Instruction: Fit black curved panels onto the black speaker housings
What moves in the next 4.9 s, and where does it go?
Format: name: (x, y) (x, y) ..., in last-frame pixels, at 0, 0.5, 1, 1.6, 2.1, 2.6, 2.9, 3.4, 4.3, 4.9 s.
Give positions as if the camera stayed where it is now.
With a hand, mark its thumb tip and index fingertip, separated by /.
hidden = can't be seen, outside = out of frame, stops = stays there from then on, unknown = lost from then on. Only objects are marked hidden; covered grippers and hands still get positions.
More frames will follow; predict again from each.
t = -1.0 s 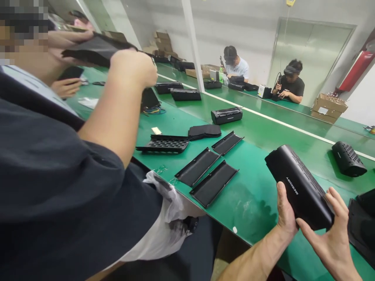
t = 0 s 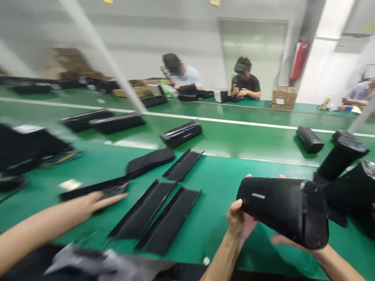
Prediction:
black speaker housing: (282, 209) (261, 207) (270, 213) (272, 222) (274, 145) (281, 144) (285, 143) (292, 142) stops
black curved perforated panel: hidden hidden hidden (272, 215) (274, 139) (281, 138) (285, 137) (293, 136) stops
black curved perforated panel: (169, 220) (169, 220) (169, 220) (169, 220) (169, 220) (169, 220) (172, 232) (214, 239) (269, 243) (265, 237)
left hand: (243, 199)/(255, 179) (247, 219)/(236, 181) unknown
right hand: (280, 231)/(299, 176) (283, 223)/(270, 179) (294, 226)/(292, 193) (297, 220)/(289, 206) (277, 157)/(277, 158) unknown

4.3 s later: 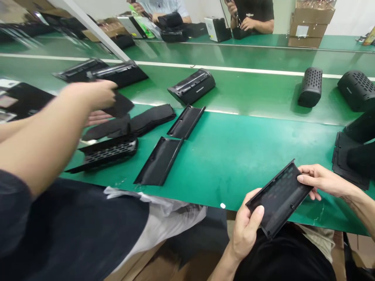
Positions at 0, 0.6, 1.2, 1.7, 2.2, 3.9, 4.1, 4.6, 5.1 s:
black speaker housing: (363, 160) (363, 160) (363, 160) outside (343, 194) (280, 149) (286, 147) (298, 170) (321, 166)
black curved perforated panel: (279, 199) (275, 195) hidden hidden (252, 199) (267, 147) (280, 142) hidden hidden
left hand: (259, 206)/(261, 189) (243, 196)/(265, 192) unknown
right hand: (294, 179)/(294, 185) (299, 162)/(287, 166) outside outside outside/(320, 177) (279, 189)/(310, 159) (293, 178)/(317, 150) (322, 193)/(322, 157) (295, 188)/(294, 157)

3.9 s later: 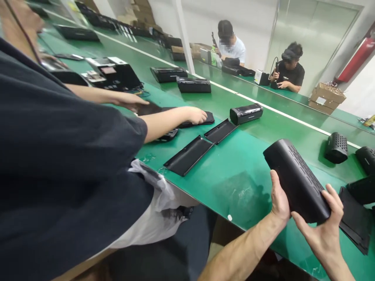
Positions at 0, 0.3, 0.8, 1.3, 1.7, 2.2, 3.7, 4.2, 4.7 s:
black speaker housing: (295, 183) (306, 183) (320, 209) (352, 213) (324, 203) (335, 208) (320, 145) hidden hidden
black curved perforated panel: (304, 172) (316, 171) hidden hidden hidden hidden (326, 139) hidden hidden
left hand: (270, 169)/(294, 167) (279, 168)/(290, 162) (289, 211)/(291, 167) (292, 193)/(298, 173) (301, 210)/(291, 170) (289, 213)/(282, 177) (271, 174)/(262, 160) (173, 172)/(167, 166) (164, 168)/(173, 167)
right hand: (294, 216)/(329, 194) (309, 208)/(333, 189) (334, 231)/(333, 200) (306, 222)/(310, 192) (326, 217)/(318, 185) (332, 231)/(339, 195) (322, 148)/(315, 151) unknown

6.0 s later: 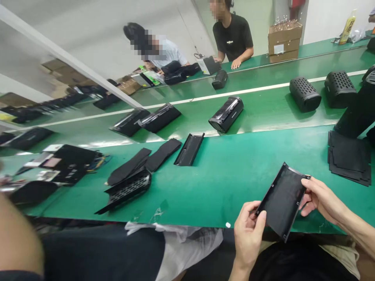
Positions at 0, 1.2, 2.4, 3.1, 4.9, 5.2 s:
black speaker housing: (359, 111) (359, 111) (359, 111) (359, 111) (279, 197) (251, 199)
black curved perforated panel: (282, 201) (284, 202) (286, 208) (283, 211) (260, 188) (264, 191)
left hand: (263, 211)/(261, 205) (265, 213)/(263, 207) (260, 197)/(267, 196) (276, 203)/(274, 207) (238, 186)/(267, 171) (245, 186)/(274, 156)
right hand: (297, 179)/(296, 187) (293, 180)/(300, 189) (291, 178)/(296, 188) (286, 186)/(291, 191) (284, 164)/(282, 125) (243, 176)/(252, 131)

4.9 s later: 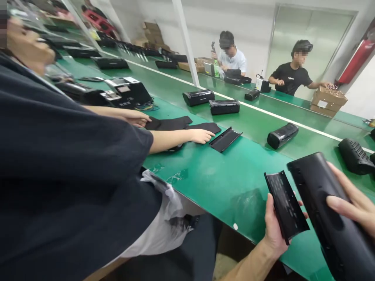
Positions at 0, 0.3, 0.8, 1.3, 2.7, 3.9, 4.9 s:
black speaker housing: (329, 215) (307, 204) (304, 204) (298, 185) (355, 207) (366, 205) (341, 194)
black curved perforated panel: (287, 205) (262, 235) (279, 212) (299, 186) outside hidden (349, 186)
left hand: (268, 193)/(296, 194) (280, 195)/(308, 184) (283, 193)/(308, 183) (284, 178)/(298, 171) (304, 206)/(297, 182) (301, 216)/(296, 182) (299, 186)/(289, 165)
right hand: (329, 193)/(328, 164) (292, 185)/(300, 155) (288, 185)/(298, 159) (306, 213)/(339, 182) (337, 208)/(318, 198) (343, 229)/(340, 205) (337, 213)/(328, 207)

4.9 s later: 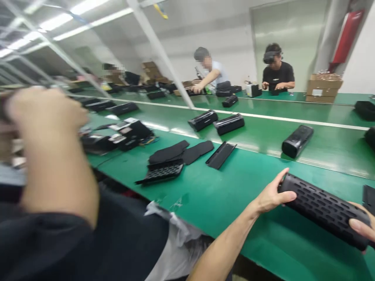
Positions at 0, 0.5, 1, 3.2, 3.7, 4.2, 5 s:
black speaker housing: (324, 212) (337, 141) (330, 145) stops
black curved perforated panel: (324, 208) (338, 135) (331, 139) stops
black speaker housing: (297, 140) (297, 140) (297, 140) hidden hidden (306, 222) (293, 211)
black curved perforated panel: (221, 155) (221, 156) (241, 168) (277, 221) (289, 223) (284, 221) (274, 195)
left hand: (296, 194)/(287, 169) (215, 147)/(214, 149) (239, 161)/(236, 167) (258, 205)/(280, 206) (268, 203)/(296, 210) (272, 208)/(299, 196) (273, 205)/(299, 191)
right hand: (348, 215)/(339, 207) (350, 139)/(350, 142) (320, 167)/(321, 166) unknown

